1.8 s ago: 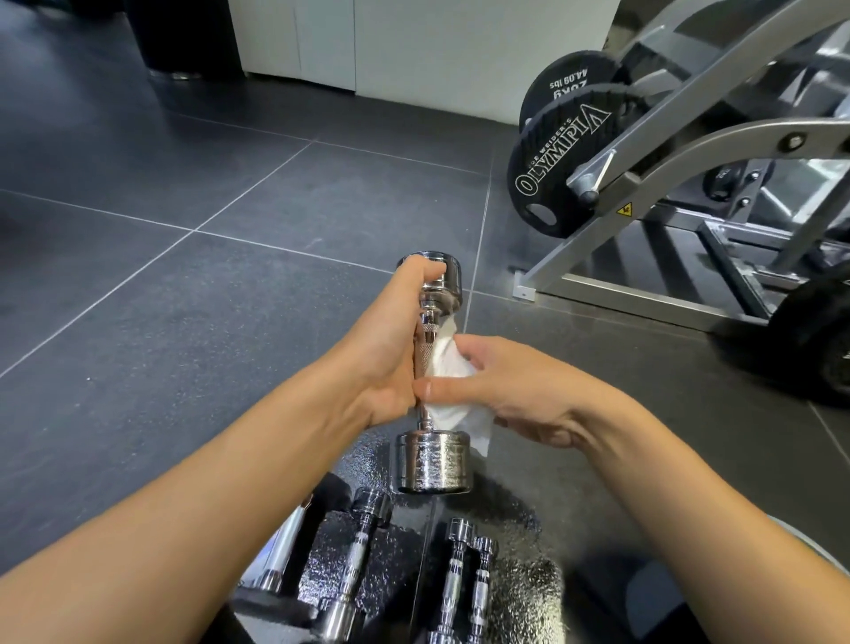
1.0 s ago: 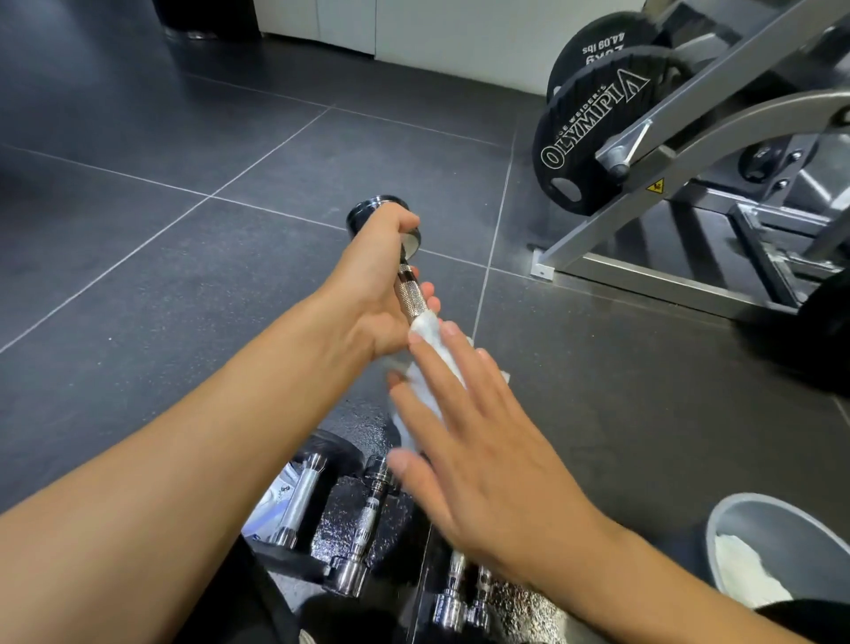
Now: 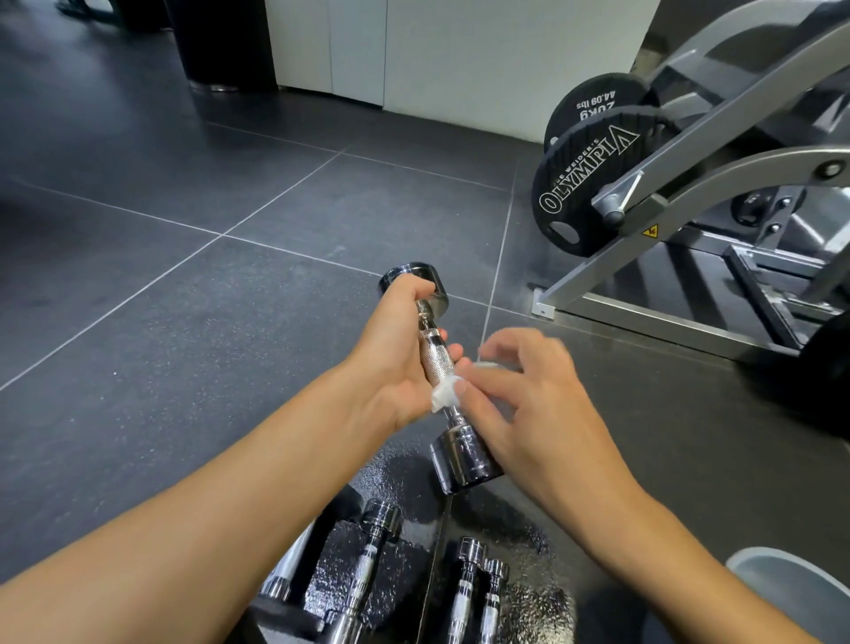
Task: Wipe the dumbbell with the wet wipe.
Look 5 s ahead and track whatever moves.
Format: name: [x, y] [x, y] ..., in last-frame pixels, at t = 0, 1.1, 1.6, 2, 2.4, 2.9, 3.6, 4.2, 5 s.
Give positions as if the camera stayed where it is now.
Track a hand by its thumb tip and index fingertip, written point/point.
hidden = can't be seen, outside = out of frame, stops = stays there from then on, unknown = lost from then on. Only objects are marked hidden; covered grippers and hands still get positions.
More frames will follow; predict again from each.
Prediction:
chrome dumbbell: [440, 372] [448, 387] [447, 396] [441, 400] [442, 404] [434, 402] [433, 403] [439, 404] [458, 413]
white wet wipe: [449, 390] [500, 345] [447, 366] [467, 369] [487, 368] [501, 380] [542, 421] [480, 409] [460, 419]
left hand: [438, 288]/[450, 324] [451, 307]/[466, 344] [477, 333]/[485, 357] [466, 360]/[484, 355] [468, 352]/[478, 349] [473, 350]/[473, 361] [482, 352]/[460, 364] [474, 352]/[484, 361] [482, 337]/[500, 362]
right hand: [461, 386]/[452, 384] [526, 315]/[519, 316] [473, 370]/[463, 370] [494, 361]/[477, 368] [511, 351]/[504, 345] [499, 352]/[494, 353] [533, 314]/[570, 367] [512, 402]/[458, 361] [443, 356]/[433, 370]

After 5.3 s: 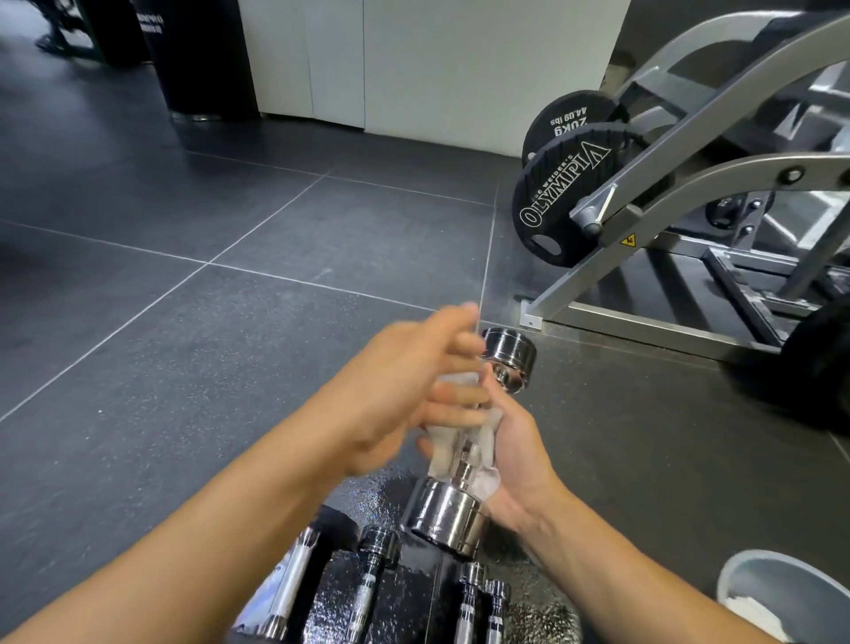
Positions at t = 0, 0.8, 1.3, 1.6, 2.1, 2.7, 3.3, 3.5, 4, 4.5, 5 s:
chrome dumbbell: [475, 438] [577, 314] [583, 307] [575, 319] [571, 312] [557, 317] [560, 329] [556, 337] [563, 318] [549, 316] [544, 321]
white wet wipe: [467, 438] [572, 302] [581, 302] [572, 307] [577, 309] [559, 309] [559, 310] [550, 320] [554, 312] [546, 311] [541, 310]
left hand: [476, 309]/[488, 360] [554, 401]/[498, 305] [493, 321]/[528, 394] [538, 369]/[487, 332] [480, 323]/[506, 393] [515, 370]/[471, 318] [503, 398]/[483, 316] [490, 396]/[494, 322] [473, 325]/[480, 394] [500, 336]/[452, 318] [498, 359]/[458, 354]
right hand: [479, 358]/[435, 374] [579, 249]/[591, 293] [582, 233]/[605, 288] [577, 257]/[589, 299] [573, 251]/[596, 299] [558, 260]/[581, 306] [556, 260]/[578, 306] [547, 269]/[569, 312] [545, 260]/[574, 301] [542, 268]/[564, 314] [535, 272]/[558, 307]

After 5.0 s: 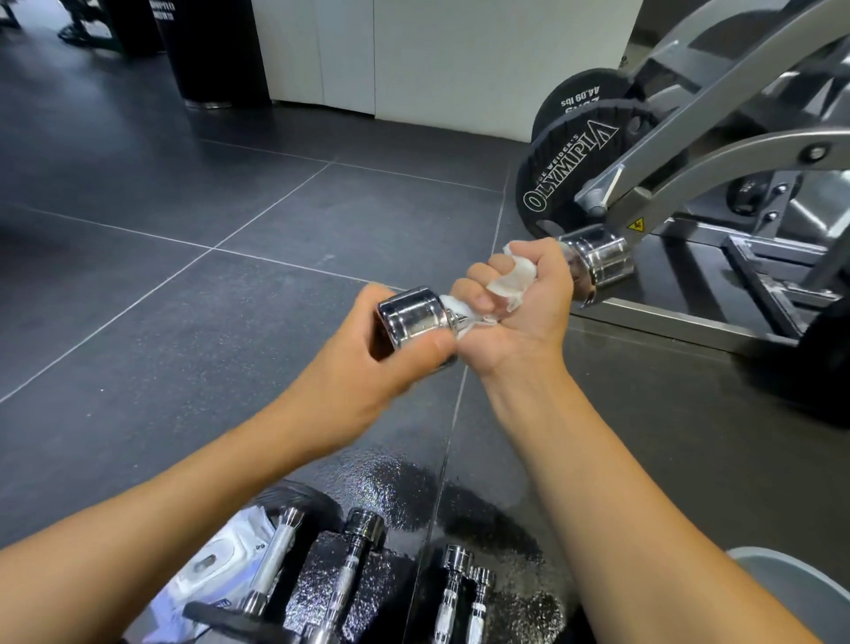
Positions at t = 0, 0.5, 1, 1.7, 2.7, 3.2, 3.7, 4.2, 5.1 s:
chrome dumbbell: [505, 295] [508, 294] [513, 294] [513, 288] [528, 296] [524, 295] [524, 305] [519, 306] [516, 305]
left hand: [446, 332]/[415, 329] [460, 339]/[424, 311] [451, 369]/[421, 315] [423, 299]/[443, 361] [471, 322]/[437, 314] [425, 269]/[458, 350] [433, 286]/[411, 269] [429, 382]/[445, 284] [408, 275]/[453, 361]
right hand: [501, 245]/[523, 281] [502, 249]/[523, 281] [513, 233]/[534, 272] [501, 229]/[533, 262] [515, 246]/[535, 277] [521, 245]/[544, 285] [520, 250]/[540, 277] [515, 250]/[534, 279] [512, 258]/[534, 287]

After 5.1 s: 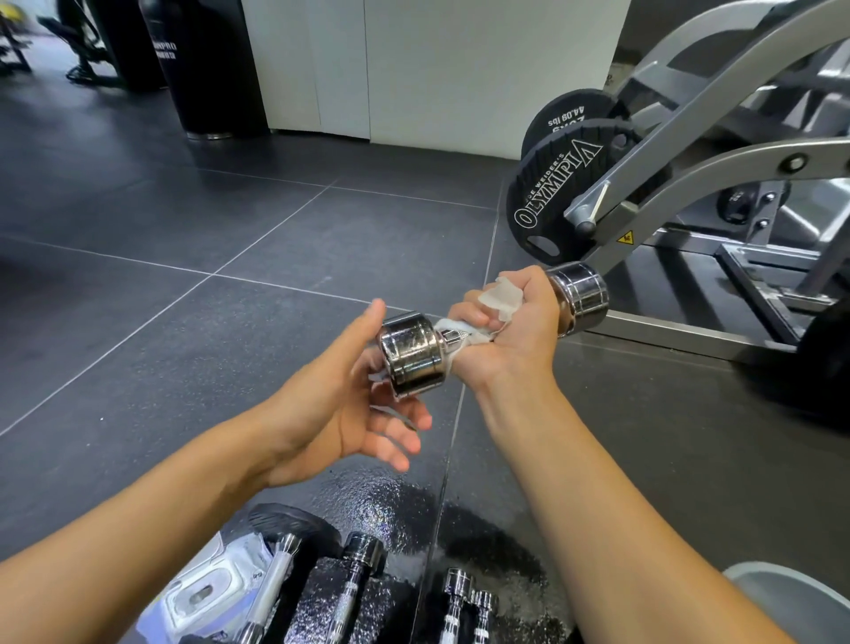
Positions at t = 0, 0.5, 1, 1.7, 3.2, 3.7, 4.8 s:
chrome dumbbell: [494, 327] [506, 324] [512, 331] [505, 335] [512, 351] [515, 353] [502, 348]
white wet wipe: [493, 305] [507, 305] [511, 310] [498, 318] [501, 332] [500, 333] [483, 340]
left hand: [386, 302]/[435, 383] [441, 354]/[419, 312] [477, 427]/[456, 321] [476, 365]/[438, 317] [442, 338]/[480, 391] [436, 324]/[457, 373] [462, 430]/[461, 343]
right hand: [490, 281]/[512, 308] [506, 277]/[526, 306] [510, 281]/[529, 310] [498, 291]/[519, 314] [492, 315]/[516, 328] [492, 318]/[517, 327] [473, 296]/[479, 318]

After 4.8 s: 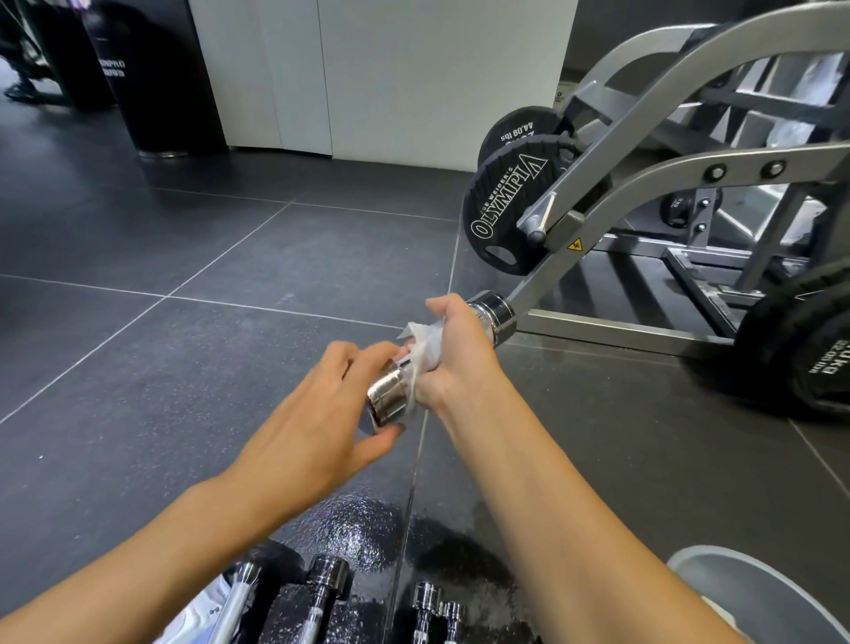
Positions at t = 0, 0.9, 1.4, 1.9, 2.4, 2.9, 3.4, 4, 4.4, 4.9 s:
chrome dumbbell: [441, 357] [430, 348] [437, 351] [441, 350] [430, 336] [418, 330] [405, 332] [391, 338] [385, 357] [368, 369]
white wet wipe: [424, 351] [427, 342] [434, 344] [435, 343] [430, 343] [428, 334] [428, 334] [427, 330] [419, 335] [407, 353]
left hand: [404, 440]/[399, 354] [375, 339]/[403, 383] [417, 423]/[372, 333] [384, 428]/[405, 359] [408, 391]/[379, 352] [378, 344]/[412, 360] [411, 401]/[367, 343] [399, 370]/[365, 341] [389, 438]/[377, 343] [389, 405]/[369, 395]
right hand: [413, 308]/[419, 329] [420, 311]/[426, 328] [426, 313]/[429, 325] [430, 314]/[432, 327] [423, 317]/[427, 330] [414, 308]/[429, 319] [417, 303]/[440, 318] [416, 305]/[434, 314] [410, 310]/[425, 318] [398, 328]/[413, 331]

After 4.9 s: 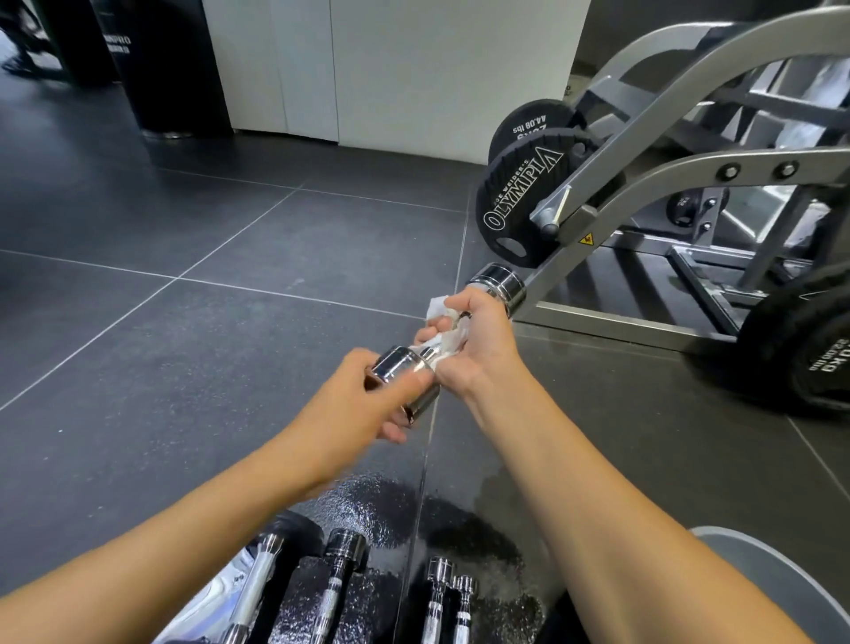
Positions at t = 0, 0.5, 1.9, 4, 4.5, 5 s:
chrome dumbbell: [452, 336] [388, 427] [365, 617] [354, 620] stops
white wet wipe: [445, 333] [392, 414] [368, 626] hidden [388, 508] [450, 351]
small chrome dumbbell: [434, 615] [434, 615] [434, 615] hidden [408, 504] [479, 352]
left hand: [434, 380]/[408, 373] [368, 399]/[344, 409] [360, 433]/[342, 441] [365, 455]/[348, 461] [361, 457]/[341, 467] [356, 330]/[425, 428]
right hand: [436, 309]/[451, 313] [382, 403]/[394, 392] [364, 592]/[372, 591] unknown

